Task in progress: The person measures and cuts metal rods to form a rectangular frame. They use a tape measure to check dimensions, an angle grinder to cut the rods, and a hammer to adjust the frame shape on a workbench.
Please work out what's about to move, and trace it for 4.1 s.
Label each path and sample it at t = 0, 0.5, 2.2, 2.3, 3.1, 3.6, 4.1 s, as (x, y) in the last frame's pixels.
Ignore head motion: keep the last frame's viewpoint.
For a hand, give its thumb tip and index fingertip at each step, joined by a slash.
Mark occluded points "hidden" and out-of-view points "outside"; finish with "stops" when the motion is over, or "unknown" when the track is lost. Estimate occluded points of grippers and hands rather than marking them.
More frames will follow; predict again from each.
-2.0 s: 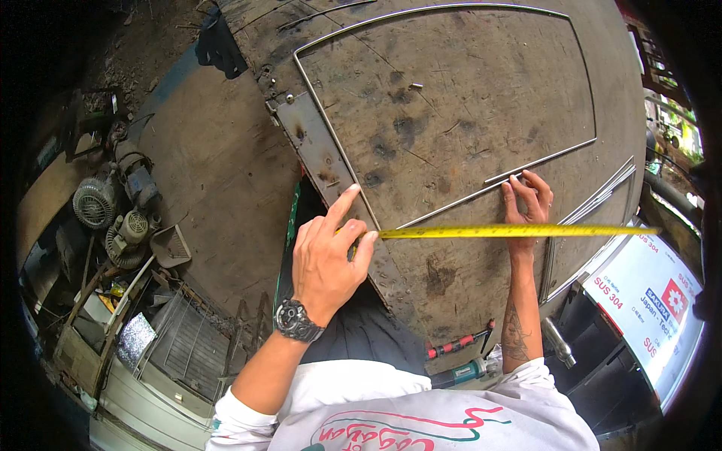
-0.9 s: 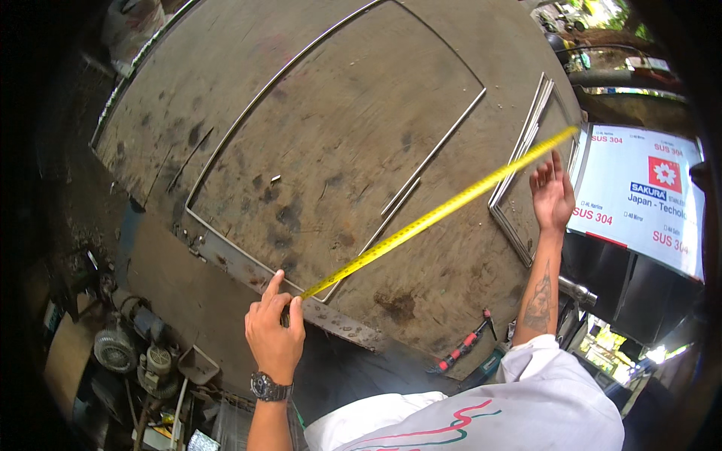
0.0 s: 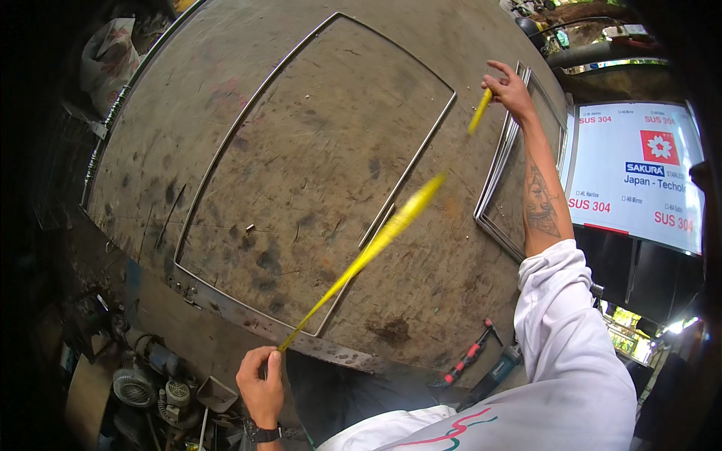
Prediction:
yellow and black tape measure: (274, 355) (277, 379) (313, 349) (313, 349) (313, 336) (311, 339) (306, 340)
left hand: (274, 354)/(272, 355) (281, 375)/(280, 378) (300, 351)/(295, 348) (301, 350)/(296, 348) (300, 351)/(295, 318) (304, 346)/(295, 320) (304, 345)/(295, 321)
right hand: (483, 75)/(483, 71) (459, 73)/(455, 74) (463, 73)/(464, 69) stops

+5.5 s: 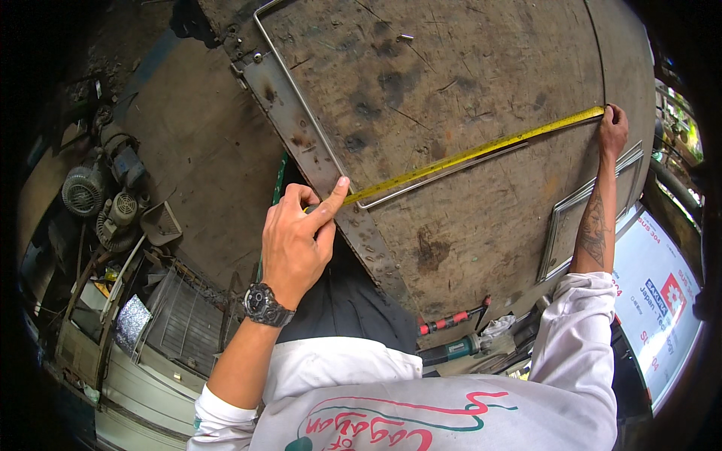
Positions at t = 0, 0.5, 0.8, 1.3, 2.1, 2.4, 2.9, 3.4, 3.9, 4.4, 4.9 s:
yellow and black tape measure: (315, 210) (319, 208) (318, 210) (319, 208) (315, 210) (308, 209) (297, 210) (294, 209) (293, 209) (295, 210) (277, 150)
rectangular bent metal rod frame: (447, 70) (447, 69) (446, 67) (448, 68) (481, 59) (438, 47) (425, 38) (452, 43) (454, 44) (458, 47) (488, 56)
left hand: (323, 221)/(347, 182) (324, 223)/(352, 182) (324, 221)/(354, 178) (326, 215)/(351, 176) (311, 209)/(334, 175) (304, 207)/(328, 172) (291, 206)/(316, 172) (285, 204)/(310, 173) (288, 205)/(311, 172) (292, 203)/(313, 170) (299, 87)/(244, 47)

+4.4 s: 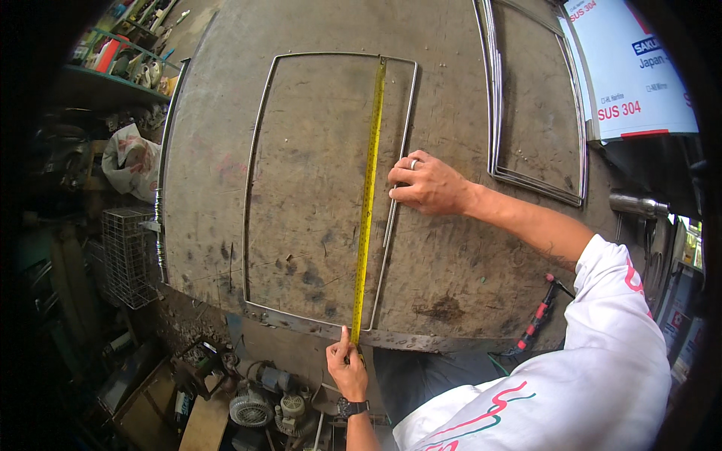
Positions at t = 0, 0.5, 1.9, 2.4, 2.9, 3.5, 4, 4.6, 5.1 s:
yellow and black tape measure: (353, 351) (305, 343) (259, 266) stops
rectangular bent metal rod frame: (327, 186) (327, 189) (312, 176) (306, 175) (302, 173) (319, 167) (322, 190) (331, 191) (331, 196)
teal angle grinder: (581, 324) (581, 324) (581, 324) (575, 313) (590, 381) (601, 397) (630, 355) (655, 233) (614, 154)
left hand: (351, 348)/(342, 327) (281, 322)/(255, 317) (365, 213)/(364, 208) (352, 205)/(347, 200) (343, 194)/(340, 190) (357, 184)/(359, 186) (383, 208)/(380, 206) (391, 214)/(386, 210) (392, 213)/(388, 210)
right hand: (401, 198)/(402, 196) (396, 197)/(402, 195) (499, 326)/(497, 322) (564, 312)/(572, 307) (589, 386)/(581, 357) (603, 402)/(602, 370) (646, 358)/(639, 322) (686, 225)/(651, 197) (609, 147)/(599, 134)

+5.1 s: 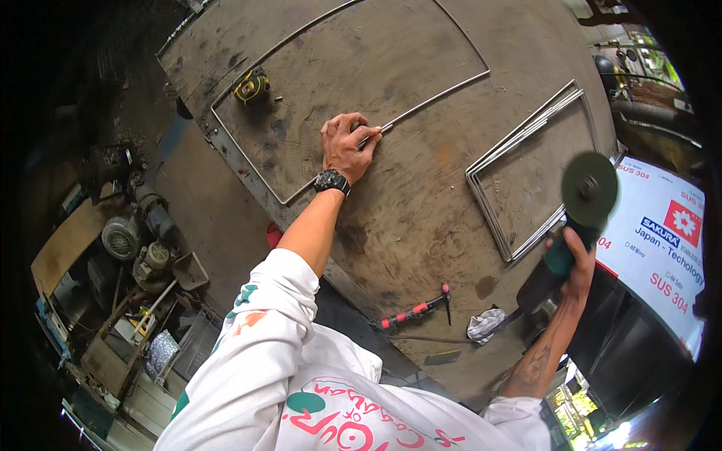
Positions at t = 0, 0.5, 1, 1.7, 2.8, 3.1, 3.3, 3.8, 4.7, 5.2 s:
rectangular bent metal rod frame: (350, 88) (340, 87) (336, 92) (339, 92) (335, 93) stops
teal angle grinder: (566, 242) (466, 150) (463, 148) (460, 148) (458, 147) (459, 147) (458, 144) (460, 146) (458, 143) (456, 140)
right hand: (568, 230)/(566, 222) (446, 158)/(457, 126) (444, 157)/(453, 128) (439, 157)/(452, 126) (441, 155)/(450, 123) (442, 157)/(449, 126) (440, 153)/(450, 122) (443, 155)/(451, 125) (438, 153)/(449, 128) (435, 151)/(447, 125)

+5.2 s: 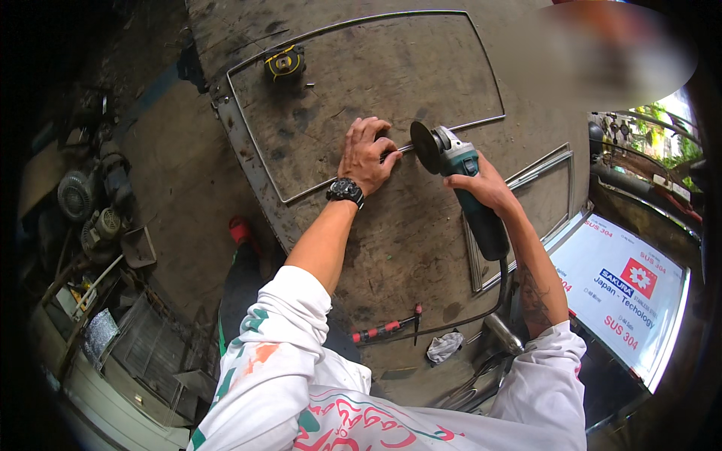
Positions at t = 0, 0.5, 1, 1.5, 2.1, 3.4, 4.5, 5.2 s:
rectangular bent metal rod frame: (368, 94) (379, 89) (399, 99) (397, 99) (396, 100) (378, 105) (370, 105) (378, 104)
teal angle grinder: (465, 176) (455, 291) (437, 357) (413, 361) (409, 365) hidden (418, 381) (418, 381)
short metal rod offcut: hidden (391, 150) (409, 277) stops
left hand: (398, 155)/(391, 150) (383, 149)/(383, 145) (403, 381)/(392, 359) (358, 376)/(370, 346) (293, 197)/(284, 179) (370, 171)/(379, 160) (372, 167)/(384, 156) (369, 165)/(380, 156)
right hand: (447, 183)/(457, 159) (486, 285)/(453, 277) (457, 369)/(454, 335) (402, 358)/(400, 361) (406, 358)/(405, 372) (432, 149)/(433, 144) (427, 159)/(433, 138) (418, 160)/(429, 136)

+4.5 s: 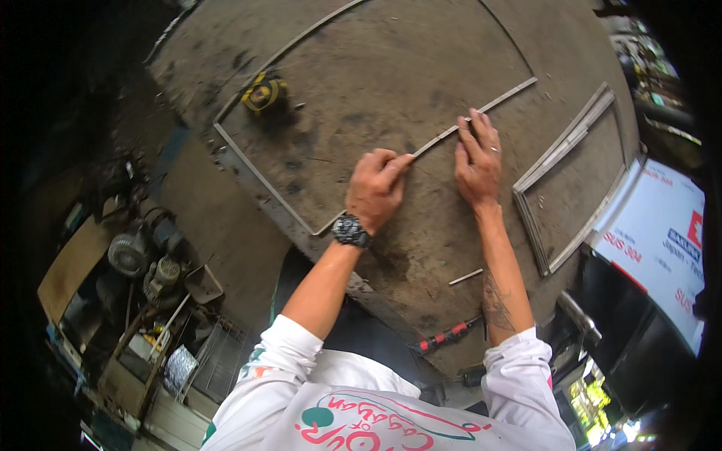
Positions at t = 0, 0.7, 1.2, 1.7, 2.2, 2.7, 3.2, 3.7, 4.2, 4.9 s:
rectangular bent metal rod frame: (378, 101) (384, 99) (381, 90) (393, 83) (388, 75) (383, 86) (378, 84) (366, 88) (367, 92) (368, 98)
red and black welding torch: (449, 335) (449, 335) (449, 335) (449, 335) (449, 335) (449, 335) (449, 335) (445, 344) (437, 439) (476, 410)
left hand: (400, 171)/(410, 156) (397, 169)/(406, 157) (397, 167)/(403, 158) (395, 156)/(474, 114) (404, 159)/(475, 119) (411, 156)/(477, 116) stops
right hand: (461, 144)/(460, 119) (451, 147)/(454, 117) (452, 151)/(453, 117) (441, 155)/(449, 129) (446, 157)/(458, 132) (426, 197)/(431, 193) (369, 261)/(366, 269) (428, 338)/(428, 340) outside/(463, 433) (507, 408)/(513, 404)

